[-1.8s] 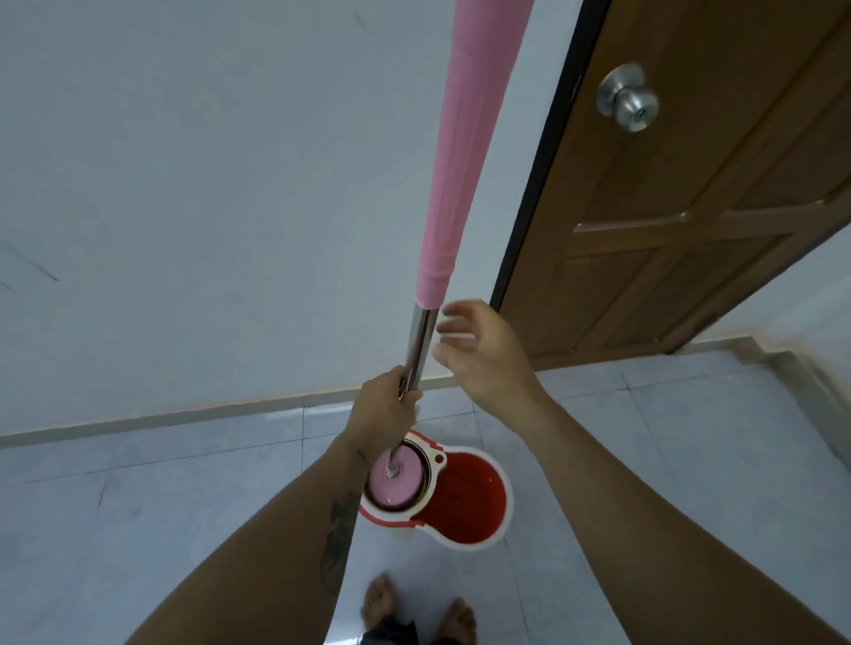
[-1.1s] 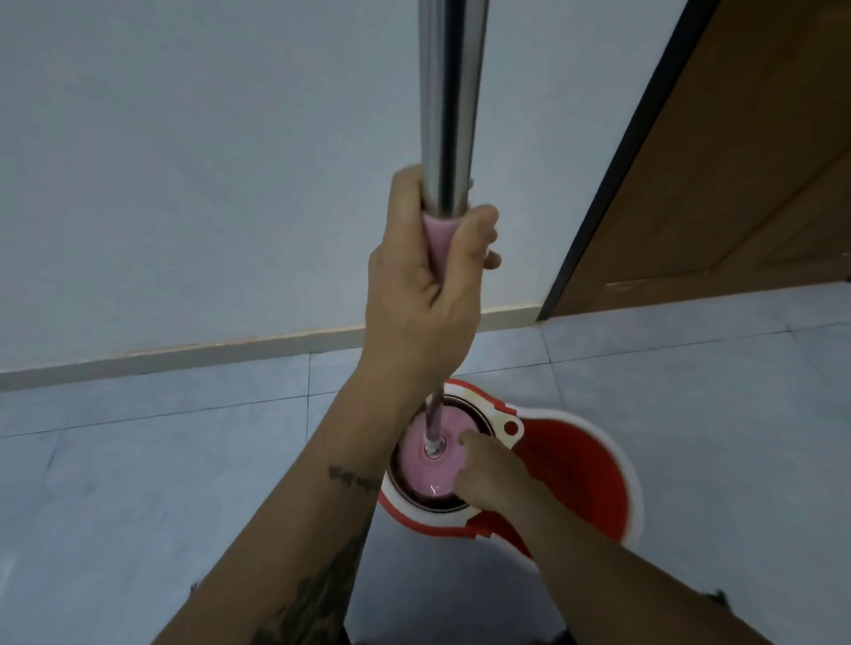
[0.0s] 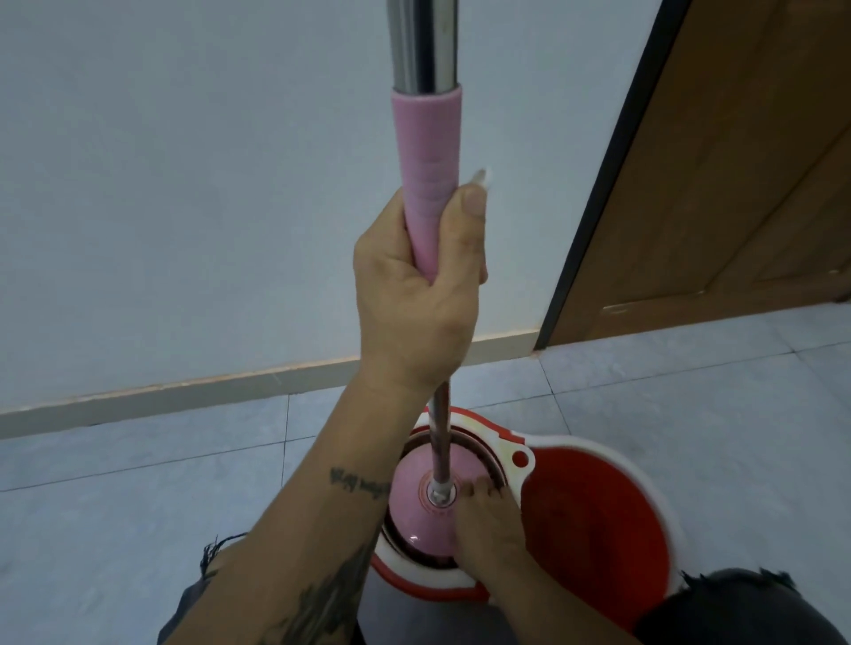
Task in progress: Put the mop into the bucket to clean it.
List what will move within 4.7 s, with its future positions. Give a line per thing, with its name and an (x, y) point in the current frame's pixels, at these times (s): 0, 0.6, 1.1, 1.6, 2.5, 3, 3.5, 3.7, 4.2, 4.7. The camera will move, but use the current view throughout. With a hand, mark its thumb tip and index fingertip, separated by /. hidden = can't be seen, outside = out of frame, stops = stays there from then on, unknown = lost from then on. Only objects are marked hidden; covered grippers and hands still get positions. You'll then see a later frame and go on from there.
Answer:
pink-handled spin mop: (431, 213) (440, 203) (449, 25) hidden hidden hidden hidden hidden hidden hidden
left hand: (465, 189)/(481, 225) (463, 180)/(483, 218) outside/(493, 81) unknown
right hand: (464, 534)/(463, 484) (470, 521)/(454, 476) (501, 409)/(478, 388) (504, 161)/(483, 179) unknown

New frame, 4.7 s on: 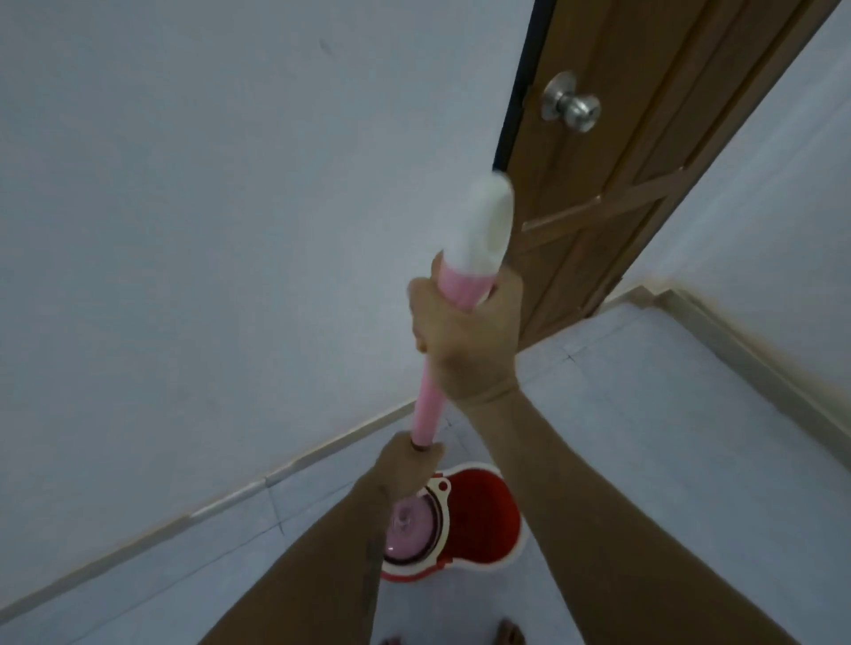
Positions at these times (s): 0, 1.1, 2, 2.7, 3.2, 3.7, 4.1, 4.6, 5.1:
pink-handled spin mop: (424, 432) (468, 427) (450, 411) (449, 456) (474, 432) (485, 426) (484, 433) (485, 439) (481, 441)
left hand: (440, 449)/(431, 466) (471, 441)/(472, 433) (447, 443)/(460, 448) (420, 520)/(410, 464) (451, 472)/(444, 434) (471, 461)/(469, 442) (478, 440)/(470, 448) stops
right hand: (418, 290)/(437, 310) (471, 191)/(512, 181) (461, 239)/(484, 248) (446, 328)/(472, 320) (493, 181)/(561, 160) (550, 39)/(643, 4) (540, 38)/(636, 2) (545, 61)/(635, 37) (532, 66)/(620, 40)

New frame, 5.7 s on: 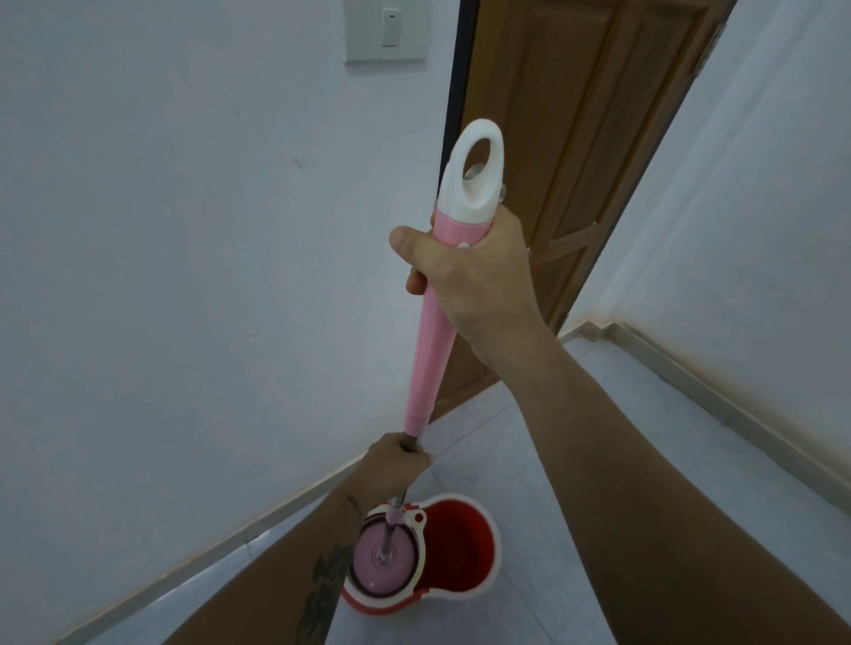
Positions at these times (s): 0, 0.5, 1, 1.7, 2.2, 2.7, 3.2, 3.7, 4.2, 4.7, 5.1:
pink-handled spin mop: (414, 432) (416, 434) (421, 433) (398, 407) (413, 382) (407, 377) (400, 375) (426, 376) (435, 346) (449, 298) (452, 292)
left hand: (428, 455)/(422, 463) (429, 459)/(423, 466) (432, 456)/(426, 465) (419, 417)/(415, 433) (432, 394)/(425, 408) (425, 389)/(423, 402) (419, 385)/(418, 399) (442, 387)/(438, 397) (437, 361)/(439, 364) (445, 307)/(445, 316) (447, 302)/(448, 308)
right hand: (395, 219)/(429, 207) (396, 223)/(432, 210) (407, 220)/(441, 204) (498, 365)/(502, 350) (417, 494)/(418, 494) (417, 475)/(421, 475) (407, 492)/(423, 453) (481, 305)/(480, 280) (442, 254)/(454, 246) (457, 224)/(463, 217) (461, 226)/(467, 213)

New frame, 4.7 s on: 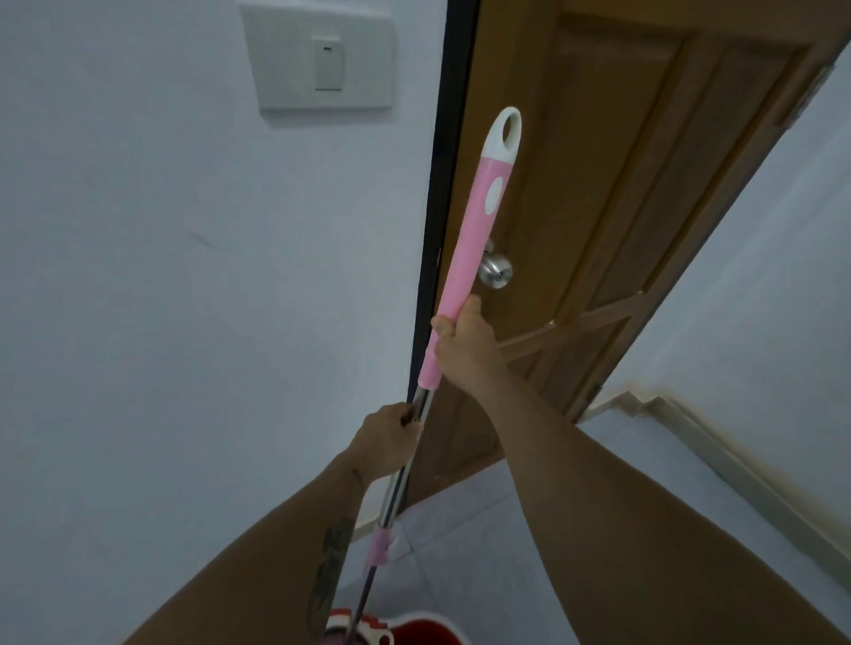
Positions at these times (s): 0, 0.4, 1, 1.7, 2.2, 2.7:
pink-handled spin mop: (418, 415) (430, 395) (425, 409) (390, 523) (378, 556) (383, 522)
red and white mop bucket: (396, 633) (396, 633) (396, 633) (396, 633) outside (398, 611)
left hand: (415, 419)/(415, 432) (426, 403)/(428, 410) (429, 411)/(427, 414) (378, 589)/(371, 596) (366, 616)/(366, 618) (377, 558)/(378, 560)
right hand: (434, 319)/(446, 308) (447, 314)/(459, 295) (467, 468)/(480, 472) outside outside outside

